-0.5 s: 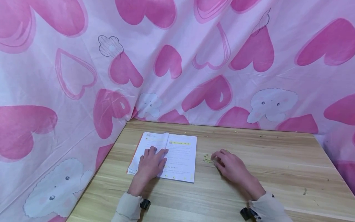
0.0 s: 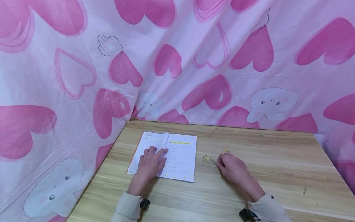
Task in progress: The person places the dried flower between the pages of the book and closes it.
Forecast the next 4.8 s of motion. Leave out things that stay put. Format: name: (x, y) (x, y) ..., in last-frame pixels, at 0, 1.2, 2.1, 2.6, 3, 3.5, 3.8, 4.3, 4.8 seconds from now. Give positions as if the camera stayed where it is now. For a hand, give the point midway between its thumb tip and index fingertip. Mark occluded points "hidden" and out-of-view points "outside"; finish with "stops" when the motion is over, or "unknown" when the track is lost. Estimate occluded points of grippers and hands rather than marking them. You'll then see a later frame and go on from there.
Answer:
branched dried flower sprig: (209, 160) (208, 161) (189, 154) (181, 150) stops
right hand: (219, 167) (218, 165) (198, 158) (189, 155) (189, 152) (194, 145) stops

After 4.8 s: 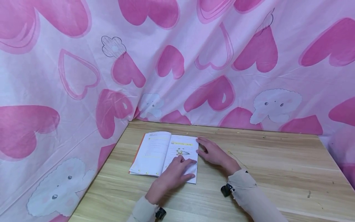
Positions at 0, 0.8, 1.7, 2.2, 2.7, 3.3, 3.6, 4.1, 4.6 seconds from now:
left hand: (196, 170) (189, 165) (176, 155) (152, 148) (146, 151) (153, 157) (157, 155) (173, 160) (174, 160)

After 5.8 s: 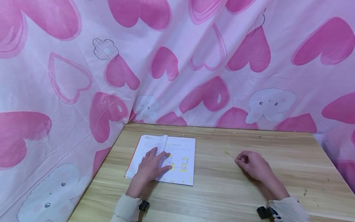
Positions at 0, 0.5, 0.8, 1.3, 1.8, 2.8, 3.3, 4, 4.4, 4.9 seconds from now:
single-stem dried yellow flower: (231, 156) (229, 158) (228, 158) (227, 159) (227, 157) (203, 154) (189, 152) (176, 151) stops
right hand: (237, 163) (239, 164) (239, 163) (237, 164) (236, 163) (210, 159) (196, 158) (183, 156) (181, 155) (179, 155)

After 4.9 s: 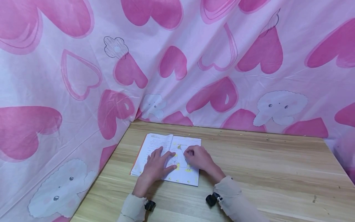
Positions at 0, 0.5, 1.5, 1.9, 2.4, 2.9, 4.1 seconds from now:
orange-covered paperback book: (169, 159) (169, 159) (169, 159) (169, 159) (172, 158) (176, 158) (182, 160)
left hand: (176, 161) (175, 162) (149, 158) (149, 157) (155, 154) (160, 153) (198, 170)
right hand: (185, 155) (196, 146) (197, 148) (197, 148) (197, 148) (197, 148) (201, 149)

